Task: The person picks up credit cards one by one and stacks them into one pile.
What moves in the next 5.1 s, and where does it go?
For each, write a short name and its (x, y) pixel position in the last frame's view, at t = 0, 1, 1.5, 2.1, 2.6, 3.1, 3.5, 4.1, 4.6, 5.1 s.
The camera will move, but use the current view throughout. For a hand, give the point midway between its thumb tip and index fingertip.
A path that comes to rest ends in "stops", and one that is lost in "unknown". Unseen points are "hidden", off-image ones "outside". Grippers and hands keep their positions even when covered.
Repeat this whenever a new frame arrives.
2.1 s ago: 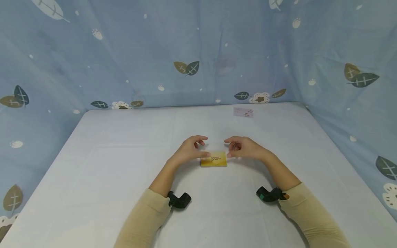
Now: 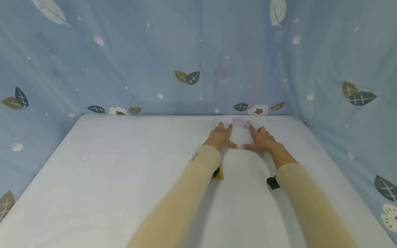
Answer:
pink floral credit card: (241, 123) (240, 130) (240, 133) (240, 136) (239, 140) (238, 142) (239, 142) (238, 142) (234, 142) (230, 143)
left hand: (234, 135) (234, 140) (234, 143) (232, 141) (230, 138) (229, 142) (230, 142) (231, 143) (228, 141) (222, 144)
right hand: (246, 136) (244, 139) (245, 136) (246, 137) (245, 141) (246, 143) (246, 143) (245, 143) (241, 143) (237, 145)

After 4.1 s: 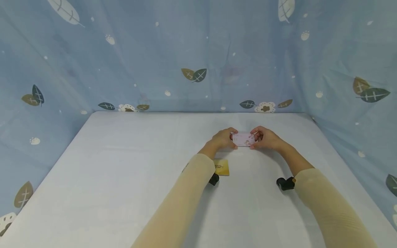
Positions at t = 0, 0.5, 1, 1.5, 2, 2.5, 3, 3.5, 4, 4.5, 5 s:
pink floral credit card: (244, 139) (240, 139) (236, 140) (230, 141) (225, 143) (220, 149) (217, 154) (218, 157) (217, 160) (216, 163) (215, 165)
left hand: (237, 140) (234, 139) (228, 141) (222, 142) (217, 145) (211, 151) (207, 156) (208, 159) (207, 162) (206, 166) (206, 168)
right hand: (251, 141) (247, 141) (244, 142) (238, 144) (233, 147) (229, 152) (225, 157) (226, 159) (224, 163) (222, 167) (222, 169)

